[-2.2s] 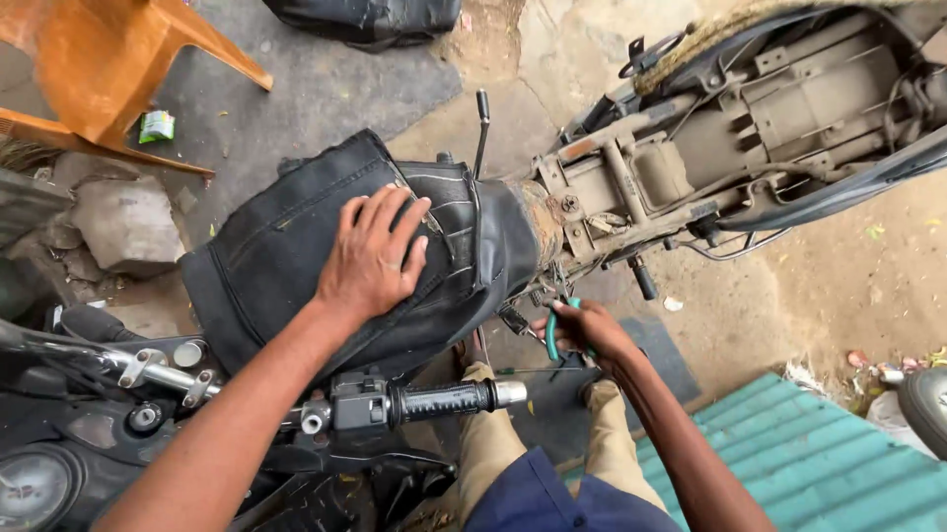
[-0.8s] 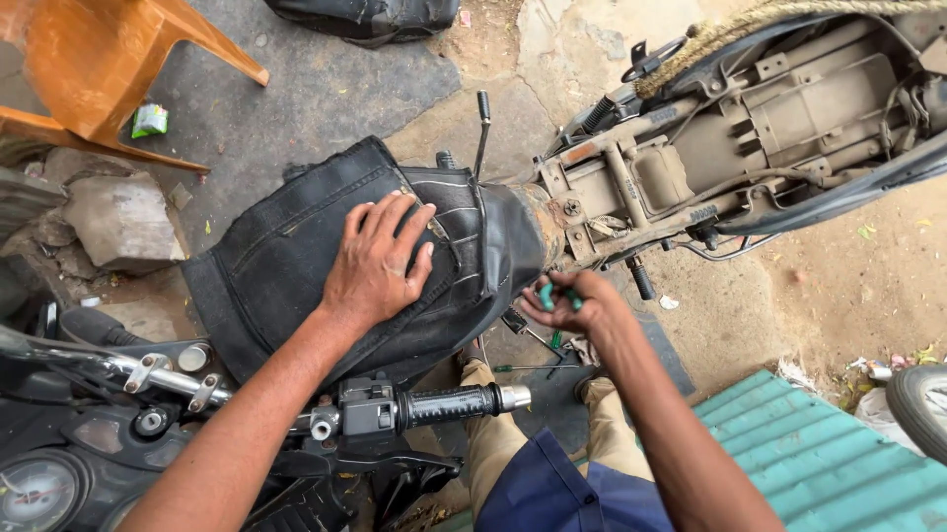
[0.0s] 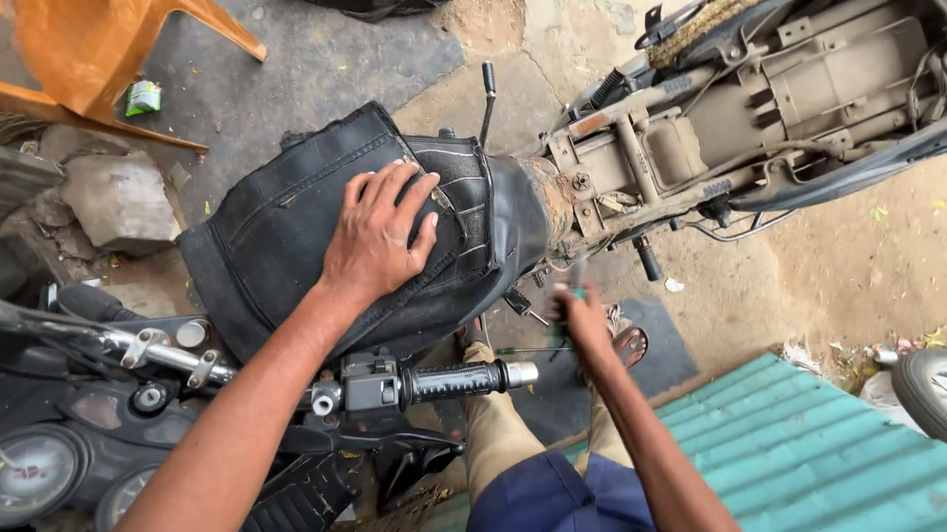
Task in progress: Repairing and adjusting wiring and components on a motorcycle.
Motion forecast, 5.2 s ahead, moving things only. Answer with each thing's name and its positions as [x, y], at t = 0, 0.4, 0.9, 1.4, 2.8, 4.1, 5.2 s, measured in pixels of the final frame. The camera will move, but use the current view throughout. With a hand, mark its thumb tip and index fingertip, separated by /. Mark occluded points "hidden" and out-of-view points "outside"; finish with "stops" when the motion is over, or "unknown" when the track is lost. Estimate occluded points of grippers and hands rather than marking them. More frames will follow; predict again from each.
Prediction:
green-handled long-nose pliers: [573, 293] [702, 317] [571, 295] [558, 288] [583, 295] [609, 300] [599, 278]
right hand: [572, 286]/[577, 291] [691, 316]/[690, 310] [570, 289]/[562, 295] [558, 277]/[547, 280] [573, 296]/[567, 299] [606, 298]/[614, 287] [617, 279]/[633, 278]

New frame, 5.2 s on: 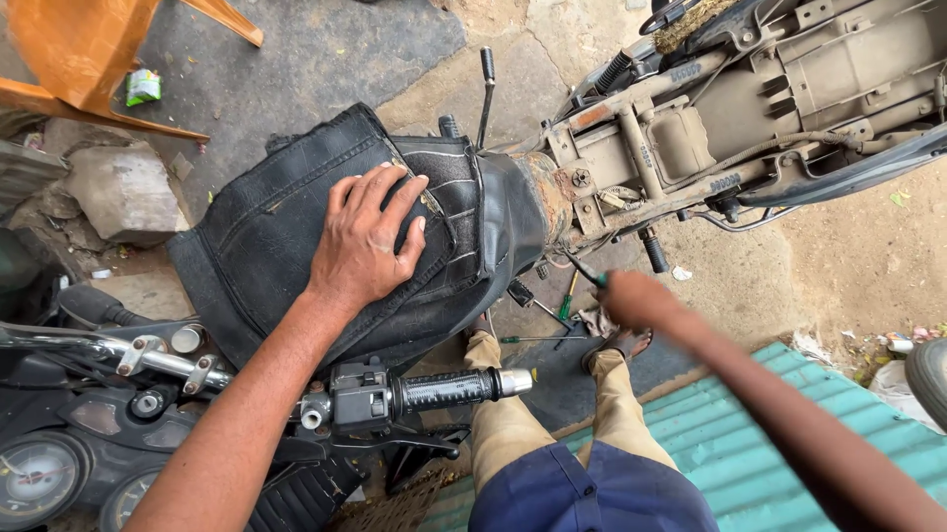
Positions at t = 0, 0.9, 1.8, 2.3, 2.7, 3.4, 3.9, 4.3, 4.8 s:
green-handled long-nose pliers: [596, 279] [622, 268] [622, 289] [579, 300] [575, 293] [648, 292] [596, 286] [587, 290] [598, 278]
right hand: [615, 280]/[632, 279] [642, 279]/[640, 267] [625, 304]/[618, 304] [579, 298]/[569, 307] [570, 295]/[559, 299] [644, 302]/[641, 302] [593, 296]/[604, 291] [591, 298]/[597, 295] [604, 293]/[604, 276]

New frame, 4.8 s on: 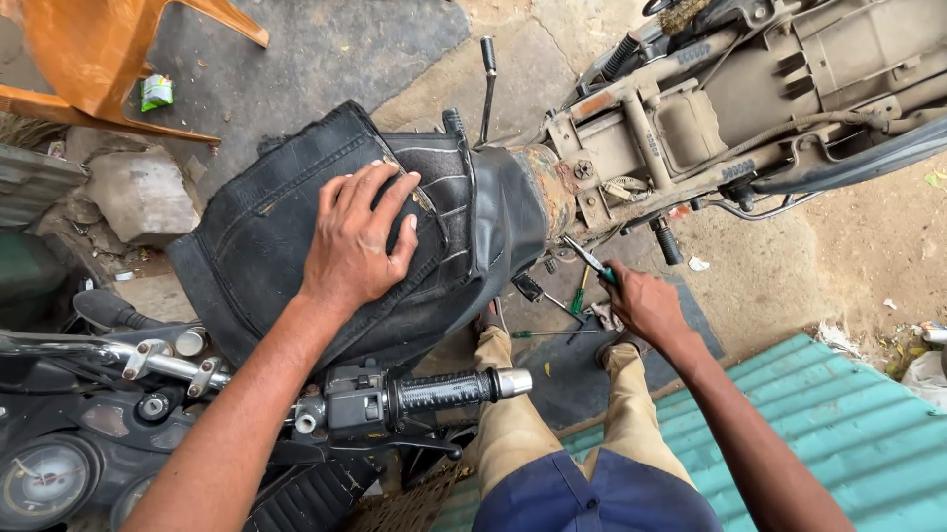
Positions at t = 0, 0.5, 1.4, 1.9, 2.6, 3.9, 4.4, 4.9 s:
green-handled long-nose pliers: [604, 272] [604, 258] [638, 259] [614, 259] [570, 279] hidden hidden hidden
motorcycle handlebar: [169, 366] [169, 366] [169, 366] [169, 366] [169, 366] [124, 408] [113, 418] [36, 439]
left hand: [410, 221]/[413, 178] [409, 219]/[414, 177] [408, 221]/[412, 176] [401, 222]/[405, 177] [402, 216]/[406, 172] [470, 364]/[472, 375] [435, 423]/[438, 409] outside
right hand: [610, 287]/[610, 270] [603, 269]/[609, 264] [604, 264]/[615, 253] [597, 238]/[600, 231] [550, 275]/[556, 270] unknown

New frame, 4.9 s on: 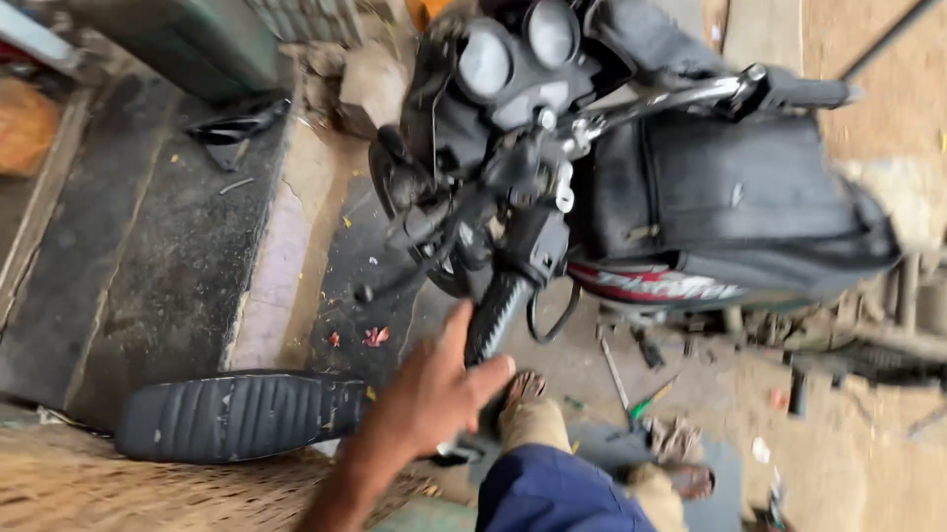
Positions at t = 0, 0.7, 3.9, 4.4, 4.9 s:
green-handled long-nose pliers: hidden outside [587, 361] [560, 317] [560, 319]
motorcycle handlebar: [574, 136] [433, 215] hidden hidden hidden
left hand: [513, 368]/[483, 327] [467, 351]/[453, 311] [538, 250]/[541, 243] [542, 246]/[543, 241] [542, 256]/[543, 251]
right hand: [730, 516]/[735, 515] outside [592, 365]/[593, 358] [553, 324]/[554, 322] [547, 329]/[558, 315]

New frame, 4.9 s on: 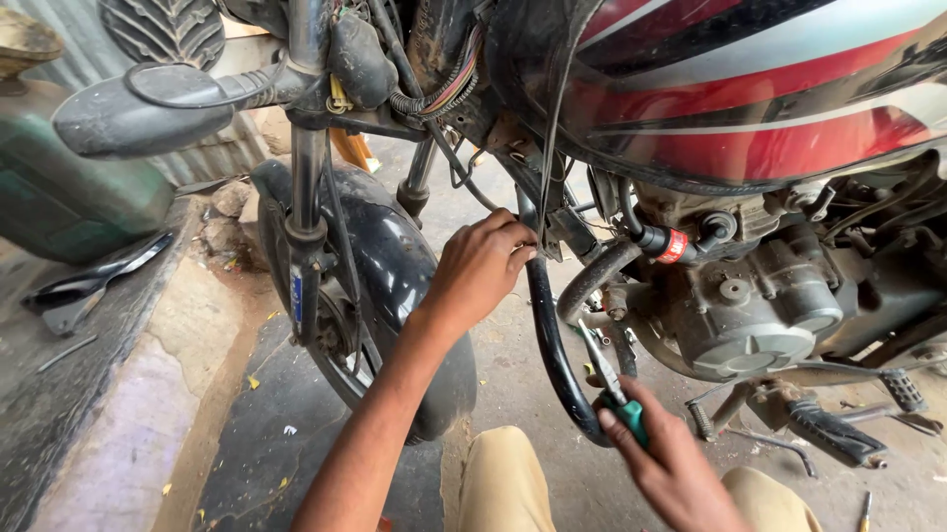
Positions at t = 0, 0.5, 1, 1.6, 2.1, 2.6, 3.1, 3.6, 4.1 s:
green-handled long-nose pliers: [617, 396] [624, 416] [675, 463] [599, 326] [592, 318] [602, 311] [615, 333] [595, 327] [595, 325]
left hand: [533, 253]/[532, 245] [519, 249]/[523, 240] [511, 247]/[519, 235] [521, 255]/[524, 252] [520, 258]/[518, 254] [520, 259]/[520, 259] [515, 247]/[521, 242] [519, 257]/[521, 255] [524, 260]/[526, 257]
right hand: [600, 424]/[609, 390] [603, 425]/[610, 393] [664, 448]/[676, 421] [588, 352]/[617, 326] [593, 340]/[612, 317] [606, 332]/[619, 317] [621, 352]/[623, 314] [582, 343]/[614, 329] [580, 352]/[609, 354]

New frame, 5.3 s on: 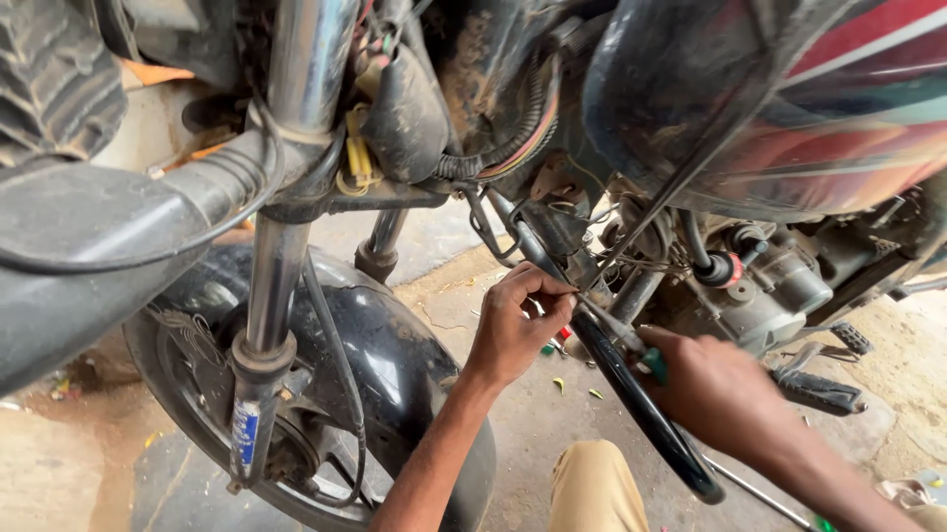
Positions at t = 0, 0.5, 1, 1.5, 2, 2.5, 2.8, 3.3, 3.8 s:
green-handled long-nose pliers: [639, 349] [631, 369] [644, 348] [622, 361] [640, 346] [675, 378] [671, 380] stops
right hand: [634, 371]/[653, 361] [622, 395]/[603, 398] [672, 365]/[681, 354] [597, 375]/[600, 371] [634, 358]/[648, 341] [652, 390]/[663, 401] [649, 392]/[659, 405] [642, 395]/[659, 411] [647, 395]/[649, 399]

